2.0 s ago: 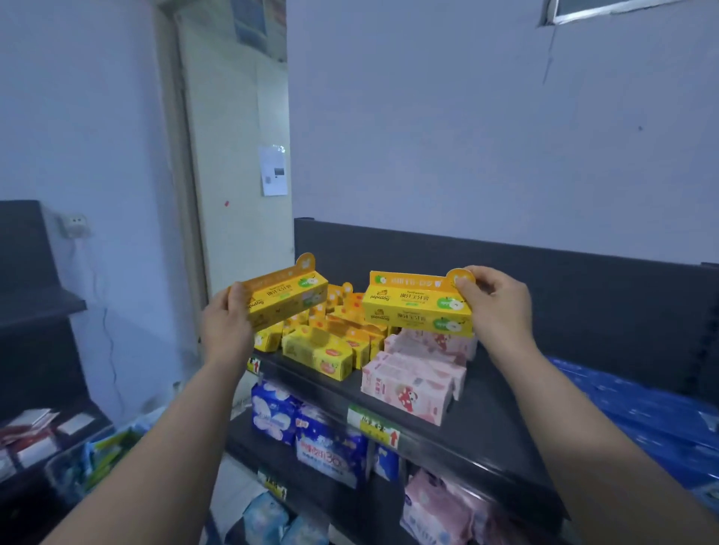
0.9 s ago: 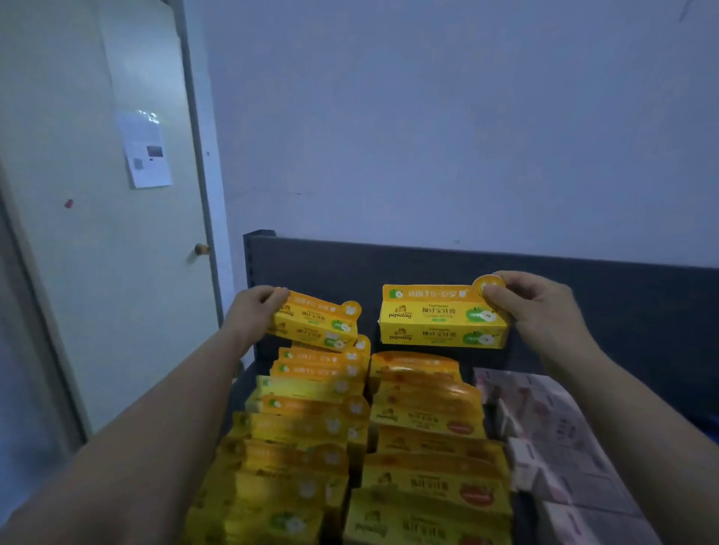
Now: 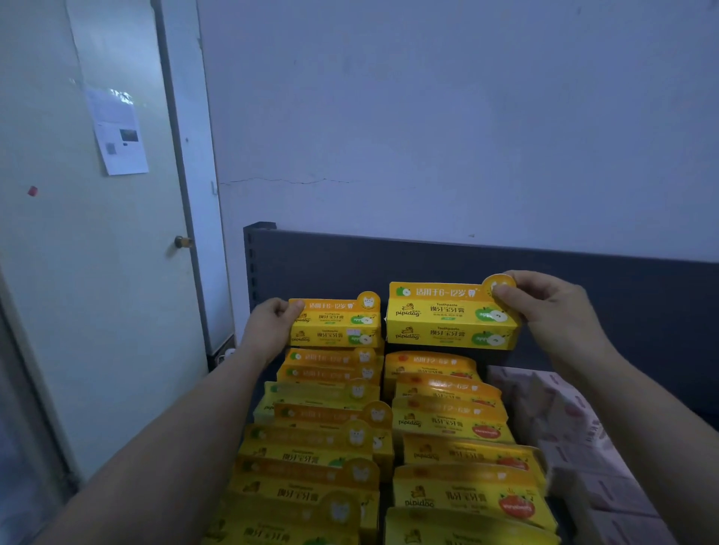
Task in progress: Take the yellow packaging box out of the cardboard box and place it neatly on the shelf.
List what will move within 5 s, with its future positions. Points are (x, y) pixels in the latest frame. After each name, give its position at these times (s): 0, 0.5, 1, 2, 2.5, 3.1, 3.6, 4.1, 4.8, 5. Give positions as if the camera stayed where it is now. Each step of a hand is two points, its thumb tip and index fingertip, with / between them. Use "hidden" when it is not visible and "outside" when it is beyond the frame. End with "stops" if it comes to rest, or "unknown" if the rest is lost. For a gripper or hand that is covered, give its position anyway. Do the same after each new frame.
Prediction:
yellow toothpaste box with green apple: (452, 316) (455, 316) (411, 316) (321, 347) (328, 349) stops
left hand: (302, 299)/(298, 317) (300, 306)/(296, 321) (281, 309)/(277, 320) (245, 324)/(250, 328) (271, 359)/(279, 353) (220, 522)/(169, 471) outside/(205, 466) (241, 484)/(238, 453) (265, 441)/(261, 414) (261, 420)/(259, 411)
right hand: (499, 284)/(494, 278) (505, 285)/(497, 278) (455, 283)/(449, 279) (368, 328)/(369, 309) (447, 357)/(452, 307) outside/(403, 458) outside/(367, 437) outside/(358, 444) (315, 541)/(370, 407) (318, 526)/(376, 398)

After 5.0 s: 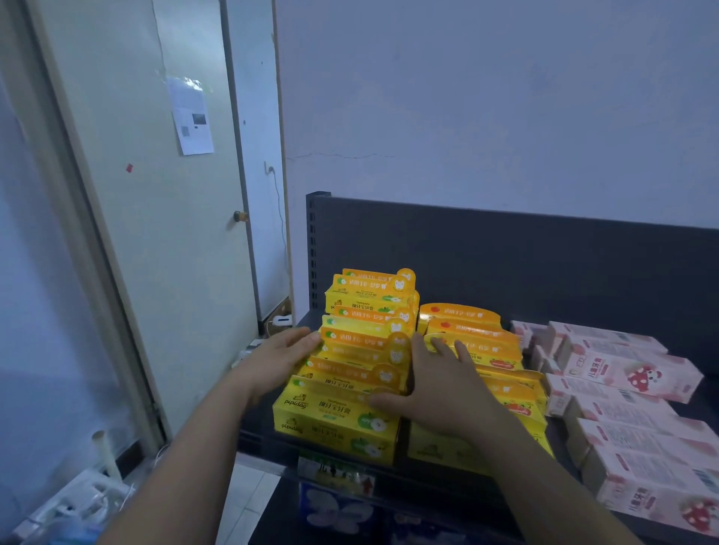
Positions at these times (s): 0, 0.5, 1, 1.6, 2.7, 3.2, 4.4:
left hand: (326, 329)/(320, 333) (319, 310)/(334, 332) (326, 289)/(338, 311) (340, 275)/(351, 304) (340, 268)/(349, 298) (402, 298)/(382, 267) (468, 386)/(459, 358)
right hand: (366, 397)/(411, 326) (357, 376)/(403, 317) (377, 328)/(416, 303) (386, 309)/(416, 299) (390, 311)/(422, 282) (476, 363)/(502, 299) (543, 405)/(521, 381)

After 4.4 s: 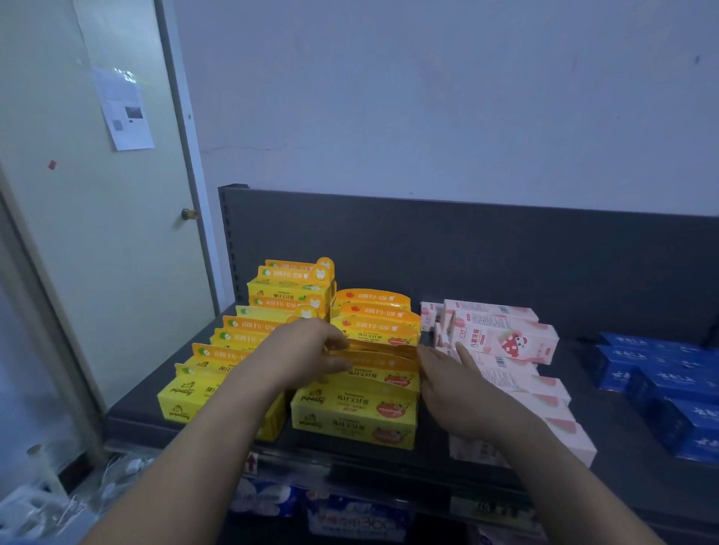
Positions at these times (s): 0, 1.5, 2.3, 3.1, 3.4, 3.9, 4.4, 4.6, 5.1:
left hand: (352, 361)/(351, 337) (332, 304)/(342, 296) (345, 337)/(353, 332) (343, 320)/(349, 306) (338, 313)/(349, 308) (338, 311)/(345, 308) (340, 318)/(345, 305) (348, 349)/(353, 330) (418, 346)/(414, 312)
right hand: (418, 374)/(406, 355) (421, 306)/(403, 307) (381, 312)/(376, 306) (387, 304)/(378, 292) (388, 297)/(378, 287) (392, 308)/(379, 310) (404, 309)/(395, 313) (402, 333)/(394, 322) (505, 348)/(504, 314)

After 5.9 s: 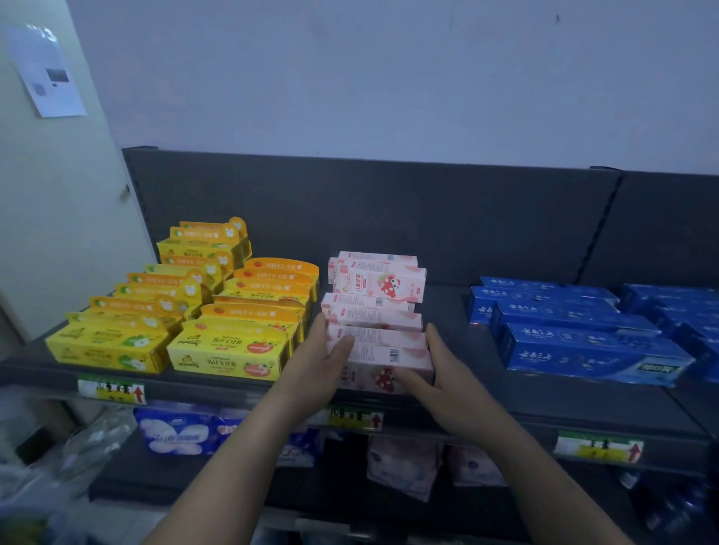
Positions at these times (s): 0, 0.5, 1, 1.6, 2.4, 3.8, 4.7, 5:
left hand: (350, 331)/(352, 313) (347, 290)/(321, 277) (350, 291)/(334, 282) (346, 257)/(340, 261) (342, 257)/(327, 258) (338, 219)/(348, 246) (342, 224)/(358, 256) (337, 226)/(353, 260)
right hand: (396, 367)/(400, 328) (380, 318)/(393, 293) (389, 315)/(391, 292) (405, 272)/(408, 281) (401, 281)/(418, 281) (419, 236)/(401, 259) (426, 235)/(402, 263) (420, 236)/(400, 266)

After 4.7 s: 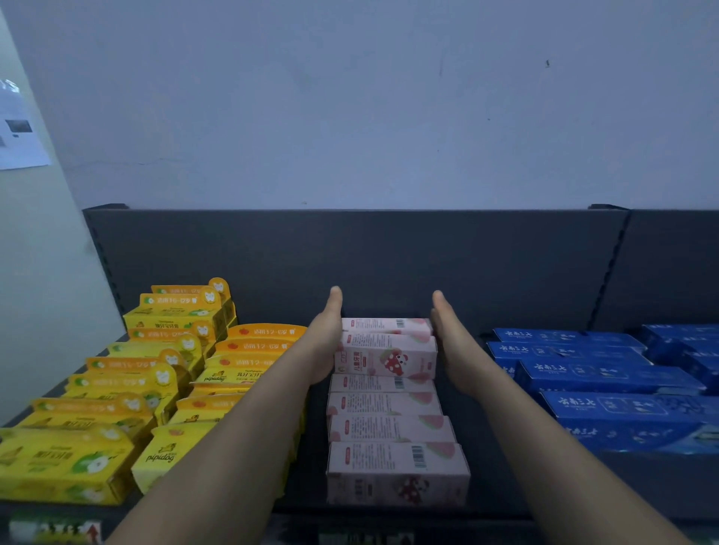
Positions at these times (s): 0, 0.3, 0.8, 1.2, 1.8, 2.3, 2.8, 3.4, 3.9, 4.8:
pink toothpaste box with cartoon mushroom: (385, 356) (386, 355) (383, 332) (382, 329) (381, 332) stops
left hand: (340, 285)/(360, 320) (335, 290)/(356, 329) (339, 270)/(360, 302) (338, 276)/(357, 306) (333, 301)/(369, 327) (333, 323)/(355, 356) (319, 372)/(366, 403) (341, 410)/(354, 431) (374, 468)/(345, 426) (348, 405)/(318, 390)
right hand: (436, 294)/(410, 323) (431, 297)/(412, 335) (425, 274)/(393, 304) (420, 273)/(396, 301) (425, 308)/(383, 336) (427, 337)/(384, 364) (432, 373)/(395, 385) (448, 426)/(462, 397) (413, 479)/(416, 439) (416, 431)/(405, 418)

